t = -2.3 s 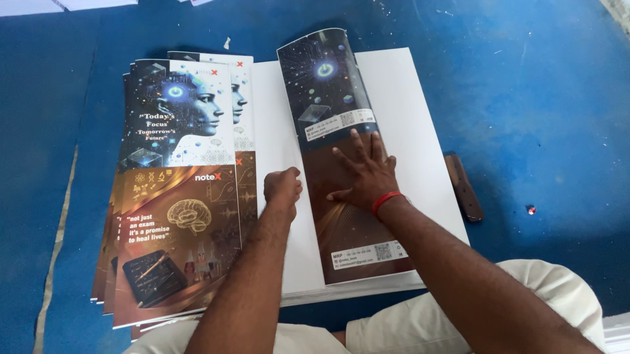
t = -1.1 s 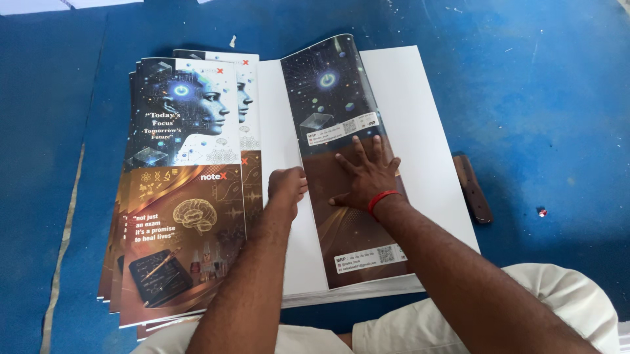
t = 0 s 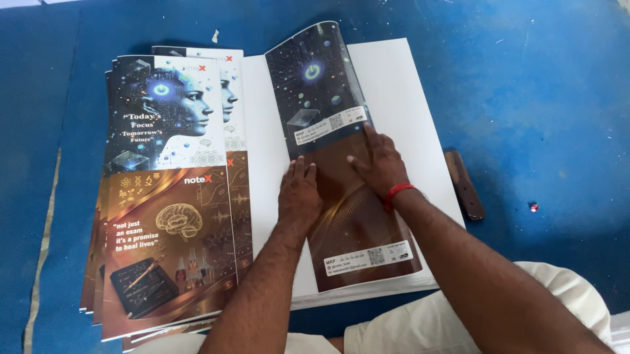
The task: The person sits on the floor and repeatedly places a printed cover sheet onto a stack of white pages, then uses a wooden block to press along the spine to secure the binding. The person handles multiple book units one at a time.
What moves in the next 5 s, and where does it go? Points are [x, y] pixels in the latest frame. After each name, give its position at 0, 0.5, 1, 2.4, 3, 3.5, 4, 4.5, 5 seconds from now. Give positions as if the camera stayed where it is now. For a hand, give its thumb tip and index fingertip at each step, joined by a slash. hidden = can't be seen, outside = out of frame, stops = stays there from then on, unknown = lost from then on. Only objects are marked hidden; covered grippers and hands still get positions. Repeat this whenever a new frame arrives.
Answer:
printed notebook cover sheet: [341, 153] [332, 154] [332, 155] [330, 155] stops
brown wooden block: [465, 185] [465, 185] [465, 185] [365, 135] [368, 140] [366, 140] [374, 169] [378, 196] [382, 223]
left hand: [310, 187]/[311, 162] [318, 175]/[309, 164] [321, 179]/[314, 159] [321, 182]/[314, 160] [322, 183]/[318, 158] [329, 183]/[321, 158] stops
right hand: [351, 161]/[366, 124] [345, 166]/[366, 126] [415, 160]/[418, 142] [352, 146]/[343, 141] [351, 155]/[345, 143] [351, 154]/[345, 141] [361, 181]/[350, 168] [366, 210]/[356, 195] [371, 230]/[360, 220]

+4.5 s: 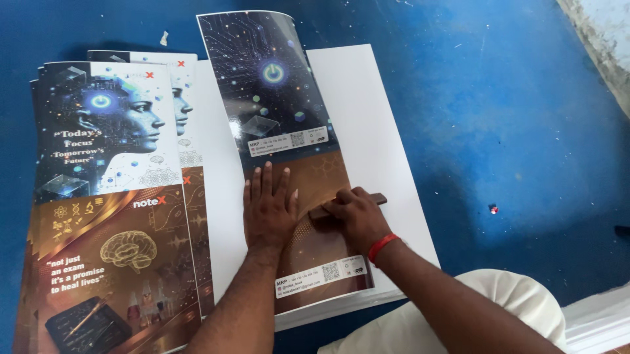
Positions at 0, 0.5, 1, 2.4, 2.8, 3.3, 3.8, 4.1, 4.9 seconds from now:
printed notebook cover sheet: [293, 164] [295, 166] [292, 163] [291, 165] [288, 178] [283, 182] [278, 193] stops
brown wooden block: [348, 206] [353, 234] [355, 254] [355, 279] [355, 240] [352, 225] [343, 192] [339, 176] [333, 155]
left hand: [296, 193]/[286, 168] [295, 193]/[285, 169] [296, 193]/[285, 170] [293, 198]/[285, 174] [288, 208]/[281, 184] [293, 212]/[282, 189] [299, 220]/[289, 192] stops
right hand: [336, 219]/[325, 204] [341, 240]/[330, 229] [345, 268]/[334, 246] [345, 286]/[336, 272] [351, 241]/[343, 230] [345, 226]/[345, 218] [340, 195]/[340, 186] [335, 178]/[334, 169] [329, 161]/[329, 149]

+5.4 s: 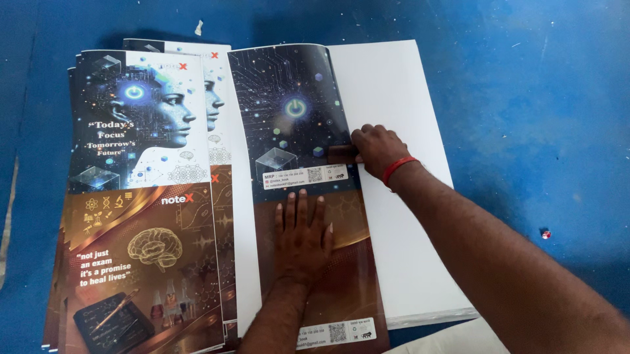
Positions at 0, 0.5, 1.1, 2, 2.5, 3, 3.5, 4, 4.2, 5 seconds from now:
brown wooden block: [363, 153] [362, 146] [360, 138] [358, 127] [359, 119] [359, 113] [359, 105] [357, 98] [356, 93] [355, 81]
right hand: [358, 158]/[360, 146] [357, 151]/[359, 140] [355, 142]/[356, 133] [351, 132]/[353, 123] [352, 125]/[354, 114] [351, 119]/[354, 109] [351, 111]/[353, 101] [349, 102]/[351, 94] [348, 98]/[350, 90] [345, 84]/[348, 76]

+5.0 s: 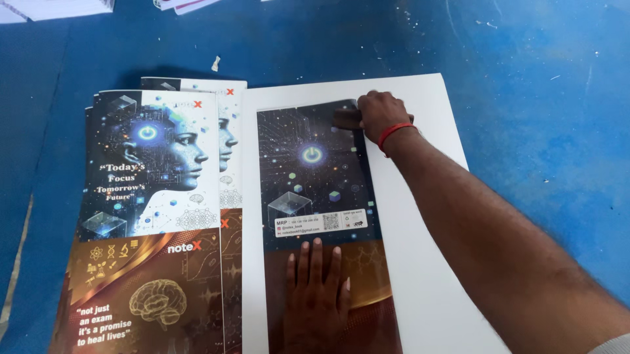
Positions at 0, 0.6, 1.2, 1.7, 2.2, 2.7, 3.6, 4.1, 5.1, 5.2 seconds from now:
printed notebook cover sheet: [323, 245] [324, 243] [325, 239] [322, 238] [323, 242] [325, 254] [322, 268] [351, 258] [283, 236] [289, 234]
brown wooden block: [373, 120] [371, 106] [373, 97] [370, 96] [384, 117] [417, 195] [483, 275] [500, 276] [531, 304] [531, 304]
left hand: [345, 282]/[333, 249] [347, 282]/[335, 249] [347, 281]/[335, 247] [347, 280]/[335, 246] [346, 277]/[334, 246] [343, 274]/[332, 243] [384, 288]/[349, 243] [360, 216]/[361, 198] [250, 229]/[241, 231] [255, 231]/[246, 234]
right hand: [362, 123]/[366, 114] [361, 109]/[365, 99] [360, 101]/[368, 89] [362, 99]/[370, 88] [377, 116]/[389, 111] [402, 183]/[417, 175] [466, 246]/[472, 235] [486, 235]/[493, 231] [432, 248]/[461, 237] [432, 247]/[461, 236]

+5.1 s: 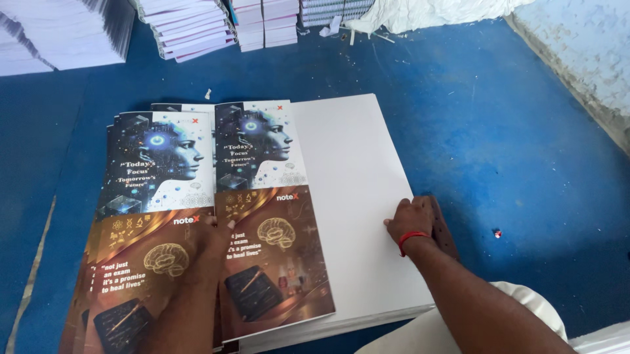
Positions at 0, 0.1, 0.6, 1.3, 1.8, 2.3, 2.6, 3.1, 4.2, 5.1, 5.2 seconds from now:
printed notebook cover sheet: [264, 202] [269, 199] [264, 205] [161, 219] [175, 219] stops
printed notebook cover sheet: [325, 206] [325, 206] [325, 206] [325, 206] [325, 206] [325, 206] [325, 206] [319, 206] [323, 201] [325, 186] [323, 184]
left hand: [232, 222]/[224, 225] [237, 224]/[229, 228] [229, 228]/[218, 229] [122, 244]/[107, 256] [145, 240]/[112, 240] [277, 236]/[242, 223] [282, 239]/[246, 224] [276, 235]/[246, 222] [272, 219]/[258, 215] [283, 197]/[288, 203] [281, 190]/[287, 200]
right hand: [385, 221]/[406, 211] [385, 221]/[406, 210] [391, 227]/[428, 208] [390, 224]/[426, 207] [392, 222]/[424, 211] [391, 221]/[420, 211] [389, 220]/[419, 208] [389, 218]/[424, 195] [384, 169]/[395, 155] [319, 217]/[305, 195] [312, 221]/[299, 195]

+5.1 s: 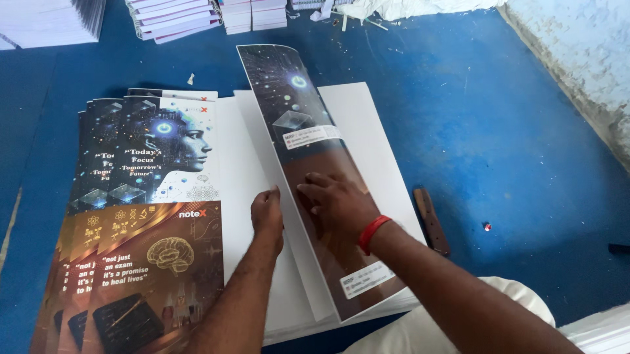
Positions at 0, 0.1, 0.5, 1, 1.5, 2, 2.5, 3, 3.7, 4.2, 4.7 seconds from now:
printed notebook cover sheet: [325, 177] [324, 175] [324, 174] [326, 177] [322, 184] [319, 186] [319, 188] [319, 189] [318, 191] [315, 193] [309, 194]
left hand: [275, 187]/[280, 194] [274, 180]/[280, 190] [288, 184]/[286, 199] [290, 193]/[286, 201] [280, 199]/[271, 201] [274, 199]/[268, 200] [272, 198]/[264, 199] [281, 197]/[268, 199] [269, 195]/[268, 198] [269, 200]/[263, 197] [269, 203]/[265, 191]
right hand: [317, 209]/[302, 186] [309, 213]/[295, 186] [307, 214]/[293, 182] [312, 200]/[301, 172] [315, 200]/[322, 149] [311, 207]/[315, 157] [311, 209]/[316, 162] [309, 211]/[315, 162] [307, 211]/[314, 163] [305, 212]/[311, 164] [299, 212]/[304, 164]

